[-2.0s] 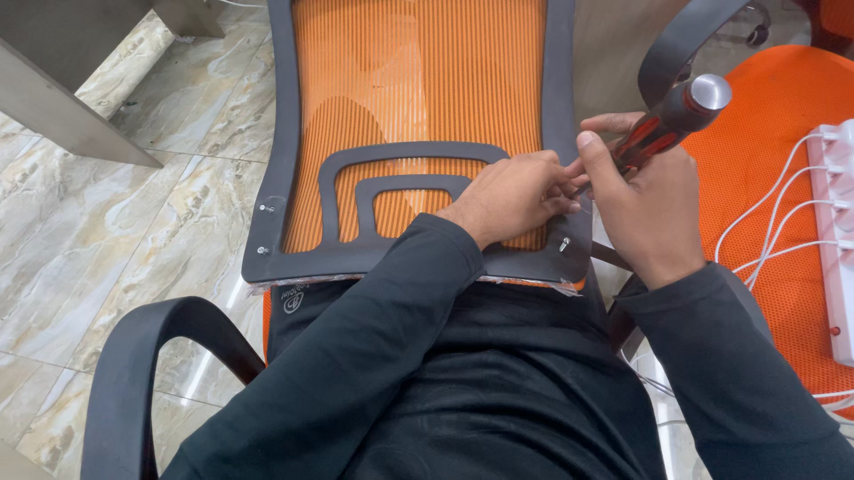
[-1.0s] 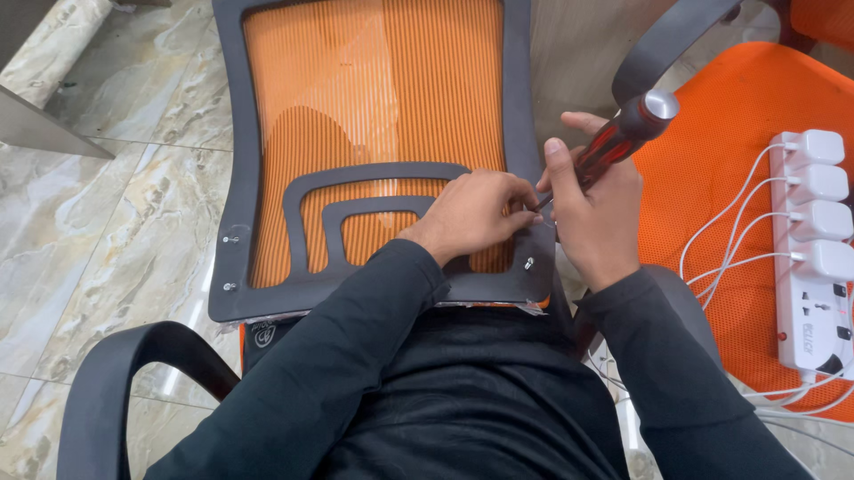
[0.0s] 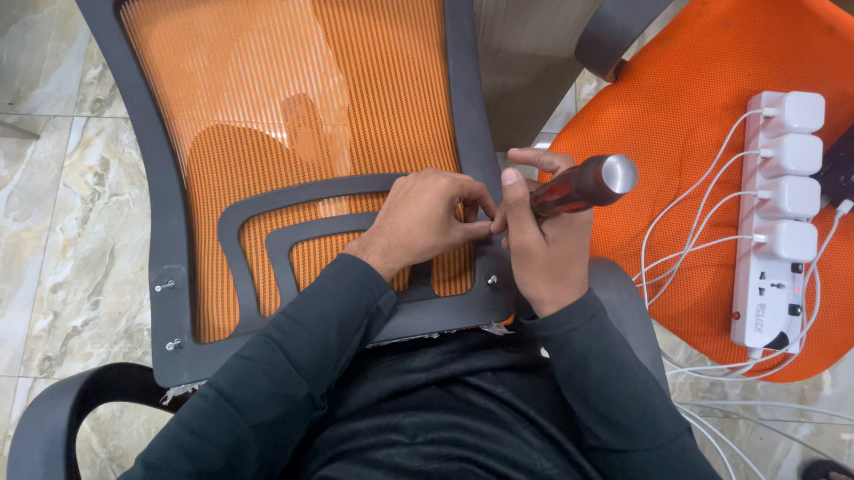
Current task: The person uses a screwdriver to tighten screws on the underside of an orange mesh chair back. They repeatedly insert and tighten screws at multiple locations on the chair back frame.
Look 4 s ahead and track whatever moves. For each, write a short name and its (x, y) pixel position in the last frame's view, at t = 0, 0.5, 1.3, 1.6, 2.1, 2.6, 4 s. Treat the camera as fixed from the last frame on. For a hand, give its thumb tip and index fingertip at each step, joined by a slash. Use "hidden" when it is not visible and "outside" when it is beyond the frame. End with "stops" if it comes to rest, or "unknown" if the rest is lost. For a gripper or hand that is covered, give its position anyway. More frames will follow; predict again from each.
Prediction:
orange mesh chair back: (314, 147) (328, 161) (327, 171) (331, 167) (350, 162) (359, 161) (362, 168)
red and black screwdriver: (560, 195) (561, 204) (561, 210) (581, 221) (587, 210) (608, 195) (581, 227)
left hand: (493, 229)/(487, 219) (491, 243)/(490, 233) (508, 256)/(504, 241) (512, 257)/(513, 245) (512, 252)/(514, 242) (497, 266)/(508, 250) (501, 265)/(497, 257)
right hand: (508, 176)/(516, 160) (507, 195)/(524, 163) (517, 216)/(534, 174) (533, 221)/(556, 180) (544, 208)/(567, 174) (562, 189)/(591, 170) (535, 219)/(549, 210)

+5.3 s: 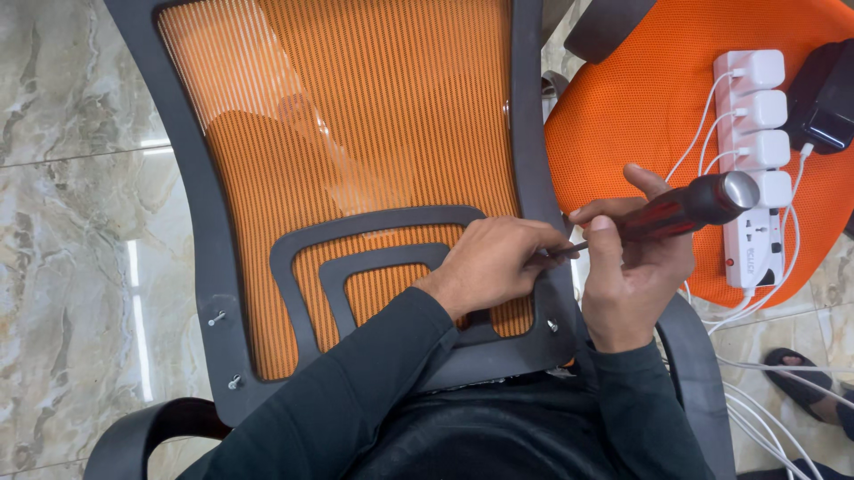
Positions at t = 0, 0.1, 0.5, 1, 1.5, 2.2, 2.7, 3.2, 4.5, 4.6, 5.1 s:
orange mesh chair back: (358, 163) (357, 164) (359, 162) (359, 157) (356, 155) (353, 155) (351, 154) (352, 152) (348, 116) (349, 112) (348, 74)
red and black screwdriver: (654, 221) (655, 219) (651, 230) (661, 254) (658, 232) (643, 215) (661, 247) (667, 236) (564, 156) (560, 152) (613, 111)
left hand: (548, 266)/(568, 251) (550, 267)/(569, 251) (553, 269)/(561, 251) (545, 268)/(562, 258) (542, 266)/(564, 248) (536, 264)/(577, 235) (545, 263)/(562, 254) (544, 269)/(564, 248) (230, 115)/(116, 91) (225, 110)/(111, 81) (174, 74)/(19, 25)
right hand: (600, 216)/(632, 178) (606, 215)/(640, 172) (600, 213)/(670, 162) (604, 218)/(608, 199) (608, 229)/(606, 198) (597, 205)/(659, 157) (601, 207)/(663, 170) (615, 203)/(632, 169) (531, 169)/(538, 123) (530, 167)/(539, 121) (576, 124)/(576, 66)

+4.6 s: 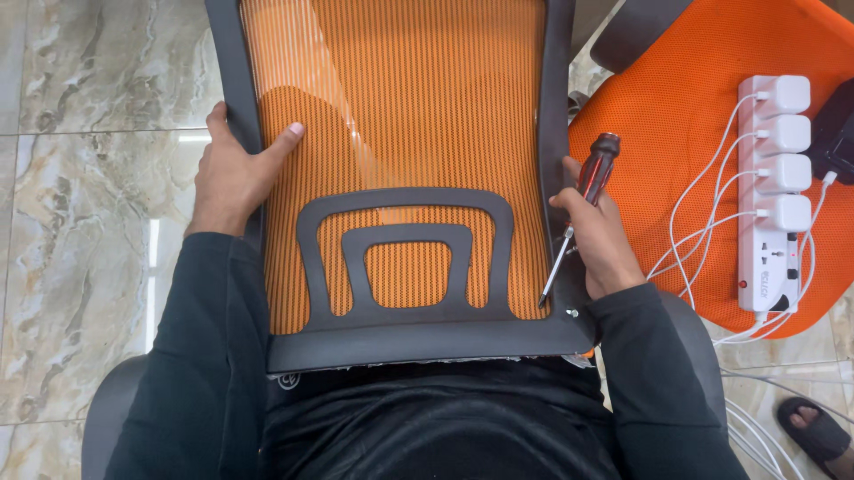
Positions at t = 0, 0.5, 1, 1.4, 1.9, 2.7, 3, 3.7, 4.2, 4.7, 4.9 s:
orange mesh chair back: (402, 140) (409, 104) (406, 76) (403, 67) (397, 66) (407, 54) (410, 53) (404, 54) (414, 52) (419, 53) (420, 42)
red and black screwdriver: (587, 189) (637, 153) (621, 135) (619, 130) (631, 140) (646, 101) (649, 94) (652, 96) (666, 107) (674, 84) (680, 68)
left hand: (299, 129)/(213, 101) (271, 93)/(164, 49) (274, 60)/(168, 4) (269, 47)/outside (254, 49)/outside (246, 36)/outside (255, 40)/(185, 1) (251, 58)/(193, 13) (266, 37)/outside (306, 73)/(221, 13) (334, 85)/(265, 33)
right hand: (559, 199)/(568, 163) (603, 161)/(604, 115) (589, 142)/(596, 96) (585, 135)/(594, 92) (591, 145)/(601, 109) (612, 102)/(608, 70) (613, 100)/(609, 72) (618, 99)/(619, 71) (630, 106)/(626, 85) (639, 83)/(635, 63) (642, 67)/(638, 48)

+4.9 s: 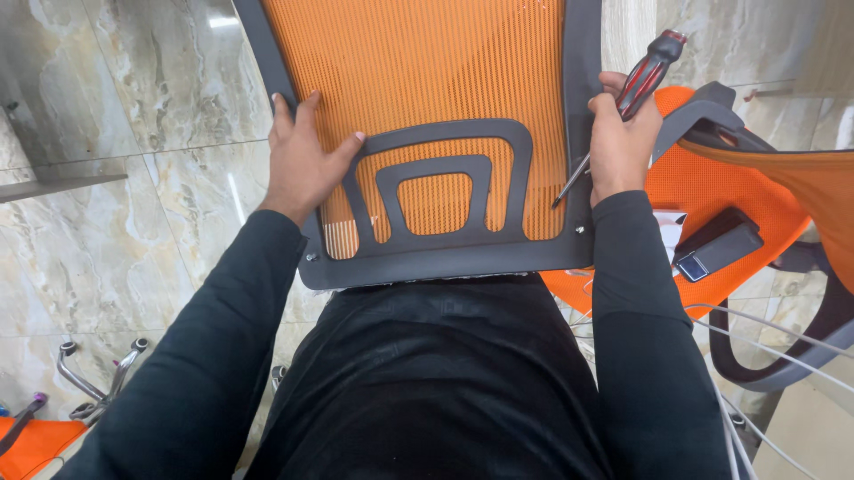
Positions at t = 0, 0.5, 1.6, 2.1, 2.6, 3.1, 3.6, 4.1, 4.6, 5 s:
orange mesh chair back: (427, 87) (435, 87) (445, 87) (450, 79) (441, 89) (418, 60) (413, 59) (424, 57) (415, 57) (415, 52)
red and black screwdriver: (630, 104) (632, 98) (667, 171) (685, 166) (712, 171) (673, 158) (687, 162) (682, 157) (685, 155) (672, 155)
left hand: (366, 131)/(311, 82) (442, 170)/(402, 103) (508, 278)/(522, 186) (506, 263)/(515, 185) (564, 230)/(541, 165) (553, 223)/(542, 168) (544, 205)/(551, 153) (576, 161)/(576, 144) (578, 161)/(575, 148) (581, 154)/(581, 142)
right hand: (600, 102)/(605, 77) (604, 92)/(605, 80) (679, 146)/(629, 148) (704, 144)/(644, 138) (711, 145)/(683, 133) (657, 134)/(670, 125) (668, 136)/(684, 126) (662, 135)/(682, 119) (658, 135)/(683, 114) (642, 137)/(671, 116)

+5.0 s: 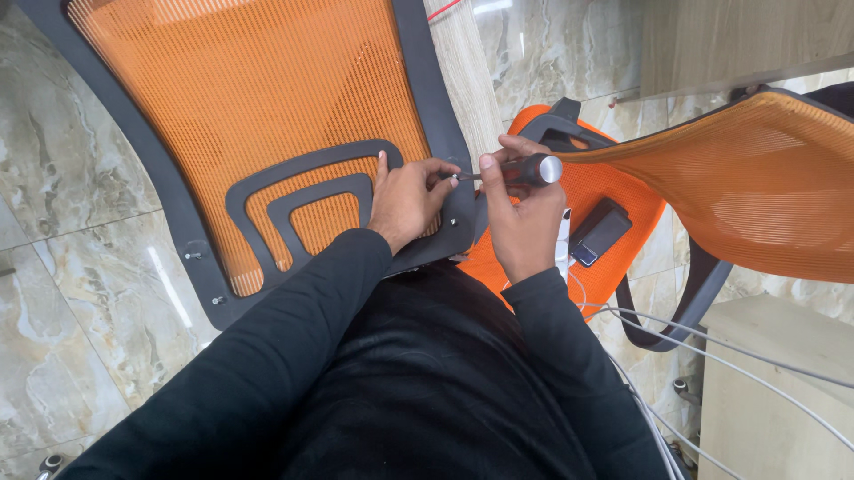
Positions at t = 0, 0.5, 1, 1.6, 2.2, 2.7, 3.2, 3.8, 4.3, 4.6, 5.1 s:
orange mesh chair back: (276, 120) (276, 120) (279, 115) (281, 121) (278, 128) (268, 135) stops
red and black screwdriver: (512, 172) (504, 170) (462, 165) (442, 179) (433, 171) (439, 170) (440, 167) (442, 171) (439, 168) stops
left hand: (455, 181)/(456, 171) (456, 185)/(457, 176) (443, 185)/(439, 171) (432, 198)/(442, 160) (441, 192)/(436, 167) (439, 193)/(435, 160) (439, 191)/(435, 157) (443, 189)/(441, 157) (438, 186)/(443, 146) stops
right hand: (484, 161)/(504, 141) (474, 172)/(498, 139) (452, 185)/(491, 115) (427, 197)/(423, 163) (439, 193)/(425, 162) (440, 187)/(431, 157) (438, 186)/(435, 151) (445, 195)/(443, 159) (442, 190)/(440, 156) (439, 185)/(438, 157) (434, 190)/(437, 161)

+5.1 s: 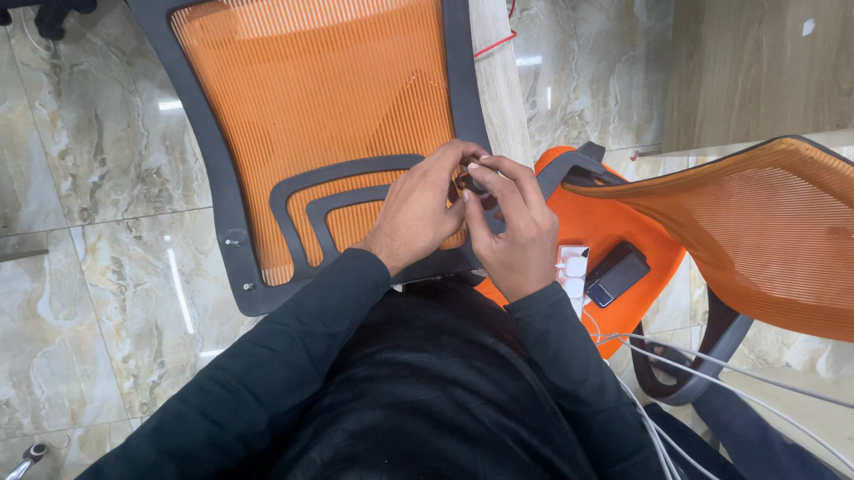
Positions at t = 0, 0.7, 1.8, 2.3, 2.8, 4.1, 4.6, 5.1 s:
orange mesh chair back: (324, 129) (324, 129) (324, 129) (324, 129) (324, 129) (324, 129) (315, 112) (316, 108)
left hand: (469, 198)/(475, 158) (461, 188)/(475, 145) (465, 195)/(469, 158) (470, 196)/(472, 163) (475, 191)/(478, 153) (450, 210)/(452, 131) (390, 246)/(390, 196) (371, 234)/(391, 189)
right hand: (467, 195)/(473, 167) (479, 190)/(475, 159) (471, 195)/(473, 166) (472, 198)/(472, 171) (478, 197)/(471, 174) (474, 199)/(463, 183) (460, 187)/(459, 161) (478, 180)/(480, 151)

